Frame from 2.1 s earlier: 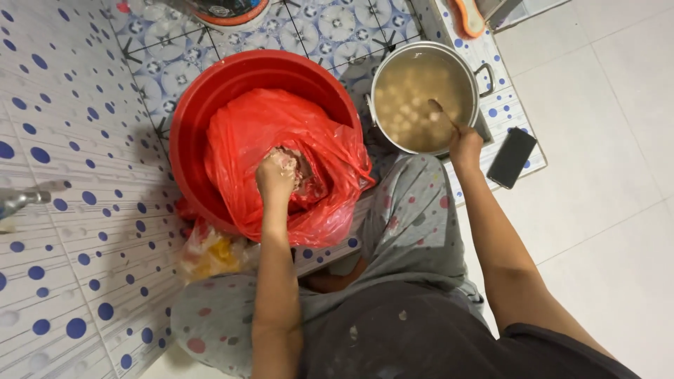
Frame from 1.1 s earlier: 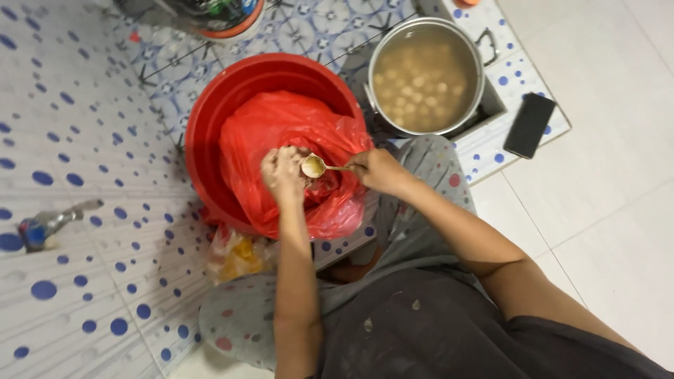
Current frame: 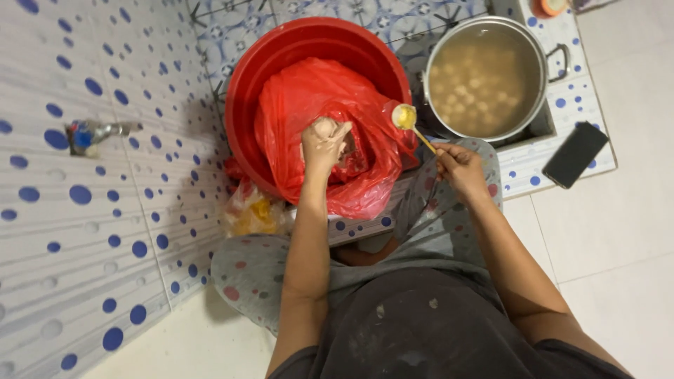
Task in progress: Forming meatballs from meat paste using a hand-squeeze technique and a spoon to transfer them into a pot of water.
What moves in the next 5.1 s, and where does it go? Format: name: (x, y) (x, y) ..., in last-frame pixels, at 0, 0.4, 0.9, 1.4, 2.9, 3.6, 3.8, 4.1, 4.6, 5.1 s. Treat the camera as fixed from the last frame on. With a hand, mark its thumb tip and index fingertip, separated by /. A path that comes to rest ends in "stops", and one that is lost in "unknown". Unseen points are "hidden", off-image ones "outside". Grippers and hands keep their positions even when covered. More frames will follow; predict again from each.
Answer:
gold metal spoon: (418, 134) (413, 130) (411, 128) (406, 121) (488, 105) (369, 156) (361, 161) (344, 163) (340, 164) (365, 153)
pale pink meatball: (324, 127) (317, 124) (306, 120) (314, 124) (475, 92) hidden hidden hidden hidden hidden
handful of pink meat paste: hidden hidden hidden hidden (319, 135) (333, 149) (329, 149) (320, 148) (319, 138) (320, 141)
left hand: (349, 125)/(338, 131) (349, 118)/(337, 114) (328, 111)/(327, 123) (339, 119)/(325, 129) (331, 135)/(328, 134) (326, 119)/(320, 140) (329, 127)/(320, 129) (305, 119)/(308, 129) (289, 123)/(307, 127) (308, 124)/(313, 134)
right hand: (440, 151)/(434, 145) (437, 150)/(431, 143) (434, 148)/(429, 141) (431, 142)/(426, 135) (496, 123)/(492, 120) (396, 167)/(389, 170) (383, 176)/(376, 171) (367, 184)/(356, 173) (380, 181)/(364, 168) (395, 169)/(386, 159)

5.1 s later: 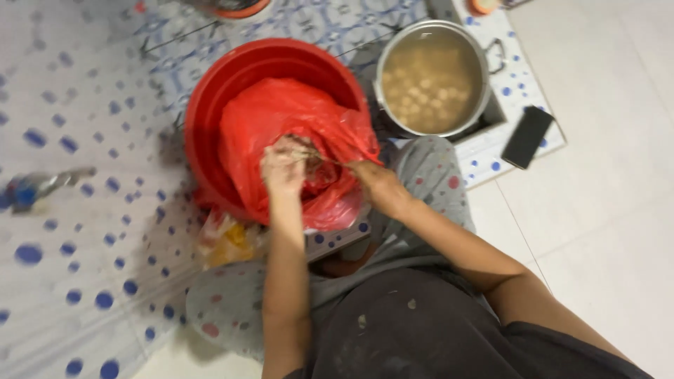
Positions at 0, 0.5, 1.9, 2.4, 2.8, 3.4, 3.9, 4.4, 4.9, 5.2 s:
gold metal spoon: (330, 161) (566, 122) (397, 158) (400, 157) (399, 150) (344, 139) (306, 136) (303, 151) (375, 136) (458, 80)
pale pink meatball: hidden hidden hidden hidden (271, 147) (277, 149) (282, 147) (286, 146) (356, 125) (444, 70)
handful of pink meat paste: (286, 155) (287, 164) (271, 159) (272, 152) hidden hidden hidden hidden (295, 153) (296, 152)
left hand: (273, 140)/(278, 149) (298, 159)/(285, 159) (276, 143)/(266, 147) (281, 138)/(277, 142) (309, 145)/(291, 149) (301, 147)/(294, 152) (309, 145)/(293, 136) (312, 148)/(302, 144) (310, 153)/(307, 150) (312, 157)/(307, 158)
right hand: (360, 173)/(351, 164) (553, 143)/(548, 147) (413, 176)/(411, 174) (412, 177)/(412, 175) (409, 172)/(408, 172) (364, 163)/(360, 169) (344, 152)/(338, 151) (337, 162)/(329, 160) (404, 149)/(400, 149) (469, 95)/(466, 92)

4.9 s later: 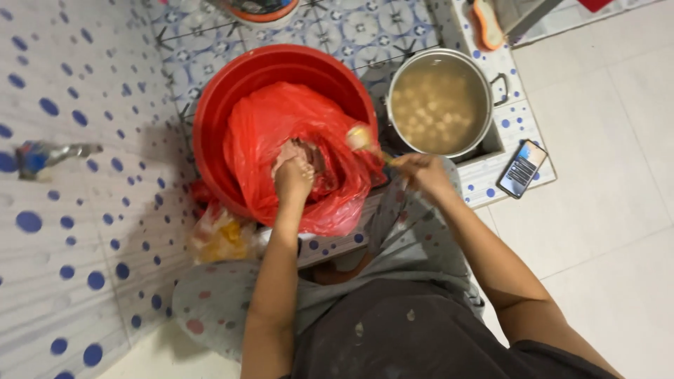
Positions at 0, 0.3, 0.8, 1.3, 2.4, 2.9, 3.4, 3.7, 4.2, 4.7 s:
gold metal spoon: (376, 151) (458, 105) (469, 90) (342, 185) (309, 165) (365, 138) (366, 138) (368, 138) (368, 139) (345, 147)
pale pink meatball: (358, 138) (446, 94) hidden hidden hidden hidden hidden hidden hidden hidden
handful of pink meat paste: (295, 160) (297, 159) (299, 157) (305, 157) (277, 163) hidden hidden hidden hidden hidden
left hand: (310, 161)/(307, 158) (312, 165)/(307, 165) (310, 160)/(305, 159) (324, 155)/(320, 142) (255, 145)/(269, 149) (320, 158)/(307, 172) (324, 158)/(317, 156) (315, 151)/(307, 163) (327, 157)/(313, 167) (326, 158)/(317, 150)
right hand: (403, 166)/(399, 165) (468, 120)/(465, 117) (479, 104)/(470, 106) (364, 187)/(359, 188) (346, 184)/(329, 175) (394, 160)/(386, 151) (396, 161)/(388, 153) (397, 161)/(390, 152) (398, 162)/(390, 154) (376, 171)/(369, 162)

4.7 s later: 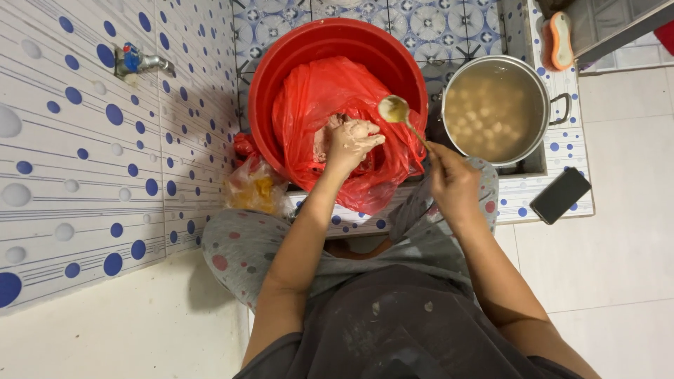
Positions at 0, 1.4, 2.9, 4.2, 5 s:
gold metal spoon: (408, 124) (500, 147) (490, 121) (439, 157) (440, 166)
handful of pink meat paste: hidden hidden (330, 147) (333, 123) (342, 134)
left hand: (379, 134)/(372, 125) (354, 151)/(346, 152) (321, 156)/(312, 141) (340, 107)/(330, 99) (358, 116)/(349, 112)
right hand: (432, 154)/(428, 143) (510, 164)/(507, 160) (498, 151)/(495, 141) (452, 184)/(449, 174) (454, 196)/(450, 185)

